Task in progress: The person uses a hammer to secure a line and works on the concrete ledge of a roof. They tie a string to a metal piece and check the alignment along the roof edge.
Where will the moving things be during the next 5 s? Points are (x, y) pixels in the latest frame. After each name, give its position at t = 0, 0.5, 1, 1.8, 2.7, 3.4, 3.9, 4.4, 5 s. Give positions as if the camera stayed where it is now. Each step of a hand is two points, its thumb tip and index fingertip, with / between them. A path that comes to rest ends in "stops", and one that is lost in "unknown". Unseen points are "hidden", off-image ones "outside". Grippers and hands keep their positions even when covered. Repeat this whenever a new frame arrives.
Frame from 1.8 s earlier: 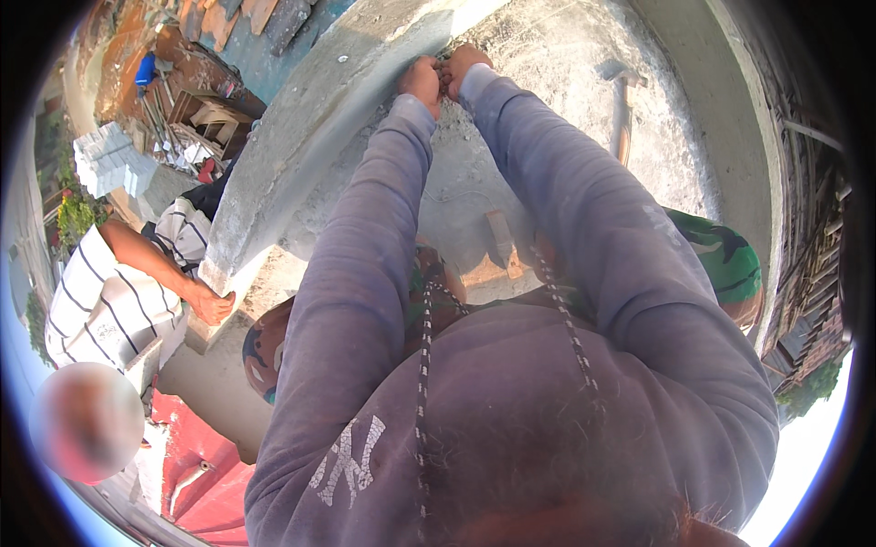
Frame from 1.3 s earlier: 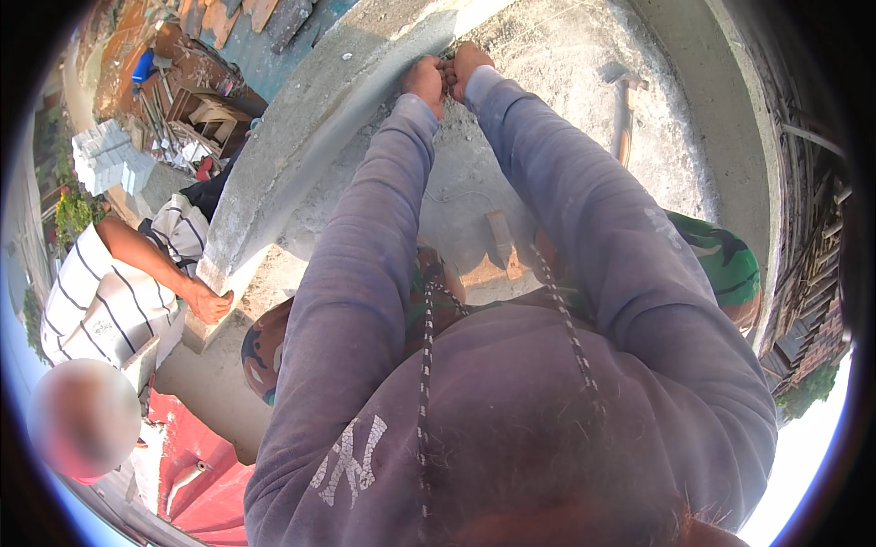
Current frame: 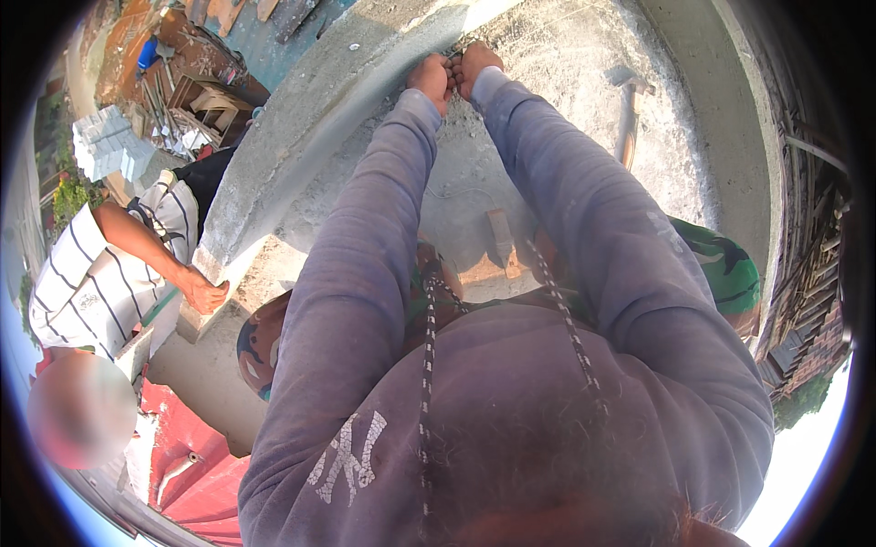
thin white string: hidden hidden hidden (519, 111) (503, 95) stops
dark metal nail: hidden hidden hidden (582, 155) (559, 134) stops
left hand: (440, 58)/(454, 64) (449, 55)/(461, 62) (459, 101)/(454, 109) (473, 76)/(467, 72) (466, 46)/(464, 51) (465, 46)/(457, 56) (468, 46)/(453, 53) (469, 43)/(461, 53) (470, 43)/(464, 52)
right hand: (467, 48)/(449, 57) (453, 67)/(453, 63) (487, 66)/(488, 83) (571, 161)/(576, 155) (550, 136)/(546, 135) stops

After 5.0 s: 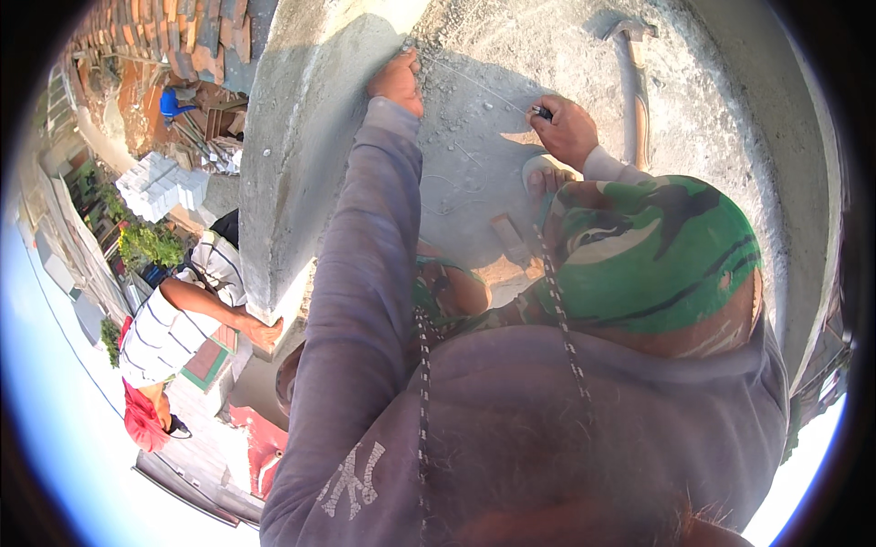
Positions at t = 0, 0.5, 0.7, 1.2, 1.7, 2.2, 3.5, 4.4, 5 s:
claw hammer: (634, 90) (634, 90) (634, 90) (634, 90) (634, 90) (634, 90) (627, 100) (746, 153) outside
wooden block string spool: (511, 239) (511, 239) (511, 239) (511, 239) (511, 239) (511, 239) (506, 233) (466, 353) outside
thin white string: (476, 83) (476, 82) (480, 81) (475, 84) (458, 75) (450, 76) (479, 82) hidden hidden
dark metal nail: (542, 112) (541, 111) (545, 112) (540, 113) (509, 96) (496, 92) (664, 119) hidden hidden
left hand: (413, 47)/(412, 58) (427, 71)/(411, 52) (428, 58)/(411, 54) (404, 50)/(408, 53) (399, 43)/(402, 50) (398, 46)/(401, 49) (489, 237)/(500, 218) (448, 386)/(451, 339) outside
right hand: (533, 118)/(533, 112) (532, 116)/(533, 111) (534, 117)/(536, 111) (533, 119)/(532, 112) (506, 101)/(504, 97) (495, 96)/(495, 93) (634, 108)/(643, 122) (703, 175)/(698, 187) outside

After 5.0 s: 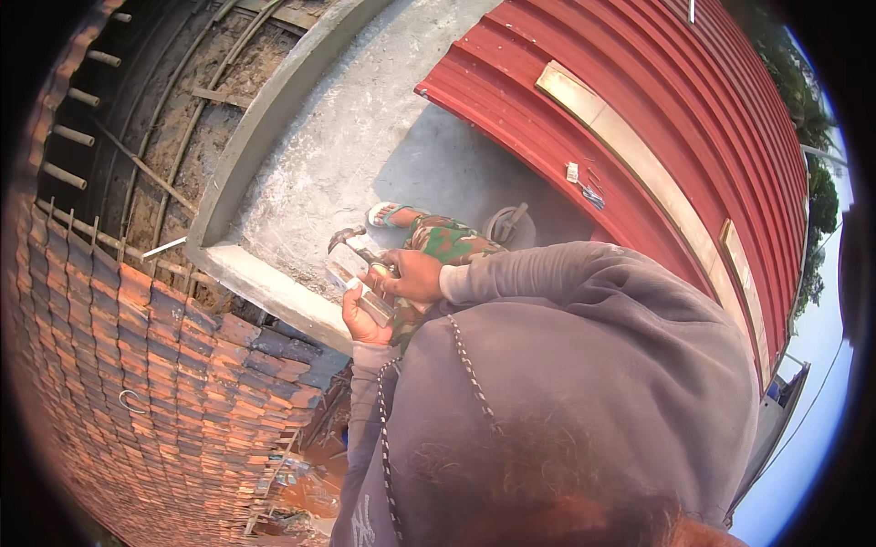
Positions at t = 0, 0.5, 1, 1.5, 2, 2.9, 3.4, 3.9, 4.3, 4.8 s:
claw hammer: (359, 250) (383, 240) (325, 241) (326, 194) (284, 140) outside outside outside outside hidden
wooden block string spool: (359, 289) (395, 224) (349, 202) (360, 133) (308, 78) outside outside outside hidden hidden
left hand: (354, 286)/(362, 275) (381, 211)/(390, 213) (346, 205)/(345, 214) (354, 132)/(353, 141) (304, 81)/(306, 90) outside outside outside unknown
right hand: (384, 285)/(388, 271) (518, 202)/(513, 204) (575, 195)/(575, 193) (580, 198)/(580, 198) (590, 208)/(591, 208) outside outside outside outside outside

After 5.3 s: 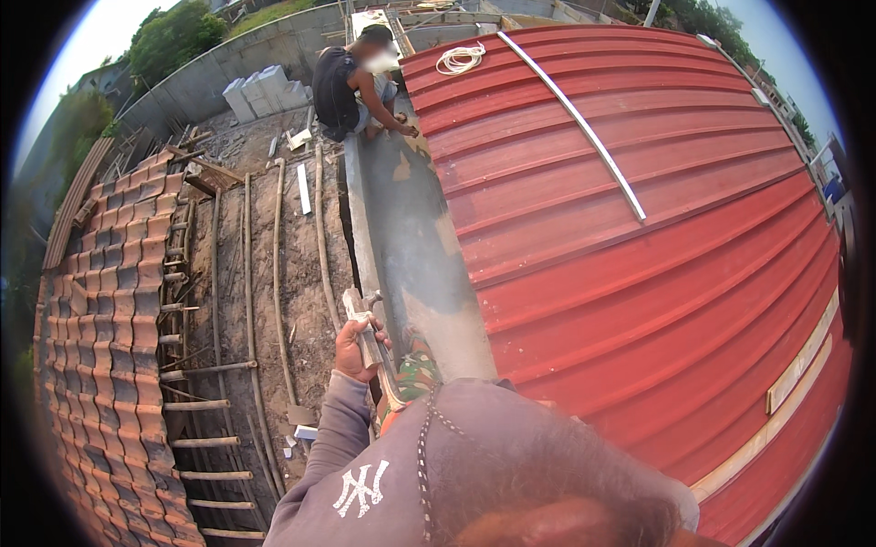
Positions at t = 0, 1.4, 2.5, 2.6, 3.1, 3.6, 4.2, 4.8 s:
claw hammer: (379, 350) (356, 112) (368, 70) (368, 70) (372, 67) (370, 59) (381, 60) (388, 52)
wooden block string spool: (361, 327) (356, 103) (367, 63) (367, 63) (373, 65) (380, 63) (387, 65) (392, 54)
left hand: (361, 326)/(372, 323) (358, 103)/(366, 105) (367, 62)/(374, 65) (368, 62)/(375, 65) (377, 60)/(379, 65) (385, 64)/(379, 62) (391, 65)/(383, 67) (395, 57)/(391, 58)
right hand: (527, 419)/(524, 421) (456, 190)/(454, 192) (375, 73)/(379, 77) (375, 73)/(378, 77) (395, 63)/(391, 64) (386, 60)/(384, 64) (394, 63)/(387, 65) (400, 48)/(392, 51)

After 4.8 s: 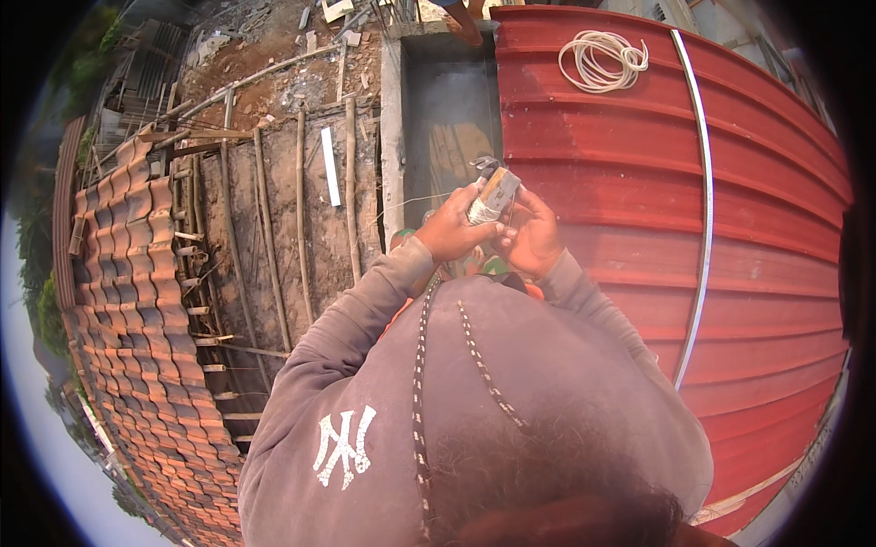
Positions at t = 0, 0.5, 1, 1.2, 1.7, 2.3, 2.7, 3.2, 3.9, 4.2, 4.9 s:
claw hammer: (483, 175) (447, 129) (440, 114) (447, 114) (458, 136) stops
wooden block string spool: (491, 200) (473, 76) (485, 83) (489, 98) (502, 90) (486, 86) (472, 140) (467, 150) stops
thin white string: (411, 201) (414, 106) (464, 103) (473, 118) (490, 108) (477, 71) (422, 65) (457, 87) (457, 93) (461, 96) (454, 92)
dark metal nail: hidden hidden hidden hidden hidden hidden hidden (485, 84) (470, 97) (481, 97) (466, 96)
left hand: (496, 228)/(487, 188) (466, 113)/(464, 107) (453, 127)/(445, 120) (457, 125)/(450, 120) (482, 120)/(483, 117) (452, 51)/(464, 54) (399, 35)/(406, 38) (461, 78)/(464, 82) (458, 98)/(456, 101) (460, 90)/(459, 93) (451, 95)/(453, 95)
right hand: (517, 190)/(493, 197) (481, 97)/(478, 103) (489, 92)/(488, 99) (490, 107)/(490, 112) (510, 98)/(506, 103) (501, 91)/(492, 96) (469, 138)/(476, 146) (471, 83)/(474, 78) (458, 94)/(459, 93) (470, 91)/(472, 92) (456, 94)/(456, 94)

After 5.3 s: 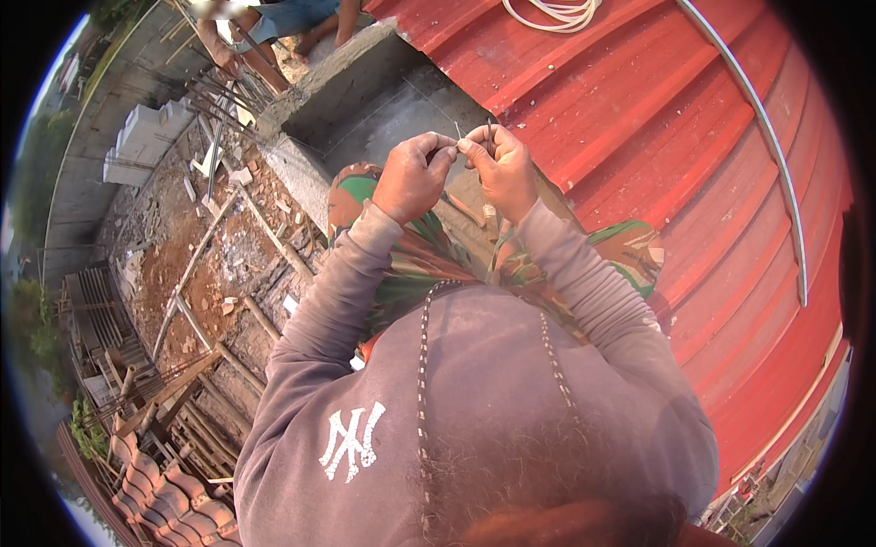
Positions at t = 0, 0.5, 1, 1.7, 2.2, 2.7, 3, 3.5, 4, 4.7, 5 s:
thin white string: (458, 137) (456, 144) (451, 139) (470, 130) (470, 137) (474, 137) (474, 138) (473, 140) stops
dark metal nail: (490, 139) (482, 156) hidden hidden (497, 132) (492, 134) (492, 134) (495, 133) (493, 134) (495, 133) hidden
left hand: (451, 152)/(453, 150) (454, 152)/(452, 148) (448, 143)/(440, 138) (464, 140)/(457, 129) (470, 151)/(466, 144) (466, 151)/(465, 141) (466, 152)/(467, 144) (466, 152)/(466, 144) (466, 154)/(468, 143) (471, 154)/(466, 147) (467, 150)/(462, 146)
right hand: (465, 141)/(466, 143) (467, 153)/(469, 145) (455, 142)/(456, 146) (477, 137)/(472, 149) (483, 141)/(480, 150) (479, 142)/(478, 150) stops

